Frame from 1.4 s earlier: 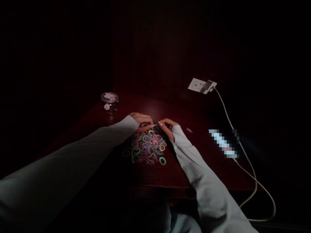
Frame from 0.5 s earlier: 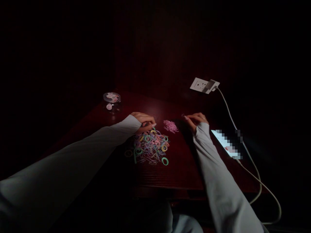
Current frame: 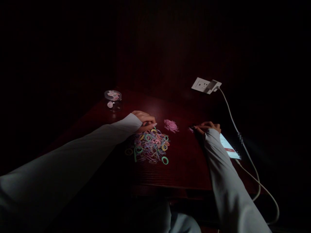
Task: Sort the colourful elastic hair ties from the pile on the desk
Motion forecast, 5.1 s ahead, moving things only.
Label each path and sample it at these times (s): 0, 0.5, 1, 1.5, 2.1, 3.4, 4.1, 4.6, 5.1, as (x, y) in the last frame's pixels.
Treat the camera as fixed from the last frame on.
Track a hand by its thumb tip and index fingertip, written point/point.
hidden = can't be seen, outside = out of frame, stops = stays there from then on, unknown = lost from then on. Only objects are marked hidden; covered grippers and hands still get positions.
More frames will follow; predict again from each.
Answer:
small purple hair tie: hidden hidden hidden (156, 136) (158, 126) (159, 124) (159, 124) (173, 117) (194, 122)
left hand: (155, 124)/(150, 126) (155, 123)/(148, 127) (155, 121)/(145, 127) (155, 122)/(146, 128) (158, 131)/(153, 131) (156, 126)/(156, 129) (156, 129)/(155, 131) (155, 126)/(153, 129) (155, 124)/(152, 128)
right hand: (194, 124)/(195, 127) (185, 121)/(185, 122) (158, 133)/(158, 132) (154, 136)/(156, 135) (157, 124)/(157, 127) (158, 121)/(158, 123) (157, 122)/(157, 125) (174, 114)/(171, 120) (195, 119)/(193, 124)

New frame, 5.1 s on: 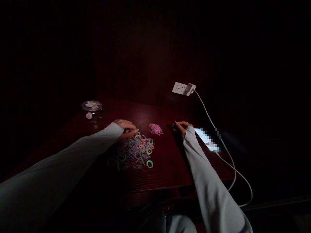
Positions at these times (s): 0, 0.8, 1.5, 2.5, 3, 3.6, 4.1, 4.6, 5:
small purple hair tie: hidden hidden hidden (146, 139) (144, 131) (143, 133) stops
right hand: (175, 120)/(175, 125) (176, 122)/(178, 126) (155, 135)/(155, 134) (143, 139)/(147, 140) (144, 129)/(149, 133) (142, 130)/(147, 134) (141, 131)/(147, 134) (144, 131)/(144, 132) (143, 133)/(144, 134)

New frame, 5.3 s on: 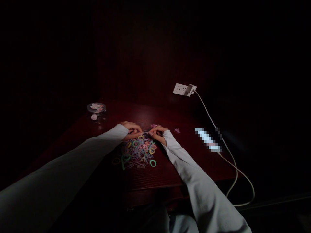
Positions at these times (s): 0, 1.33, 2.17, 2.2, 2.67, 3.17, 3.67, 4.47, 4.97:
small purple hair tie: (146, 133) (171, 121) (179, 131) (179, 131) hidden hidden hidden hidden hidden
left hand: (142, 133)/(141, 135) (139, 131)/(138, 135) (139, 130)/(136, 135) stops
right hand: (147, 132)/(147, 134) (171, 121)/(172, 125) (177, 127)/(178, 131) (177, 127)/(178, 131) (182, 125)/(181, 127) (168, 127)/(167, 128) (142, 135)/(143, 135) (144, 141)/(144, 141) (143, 142)/(143, 141)

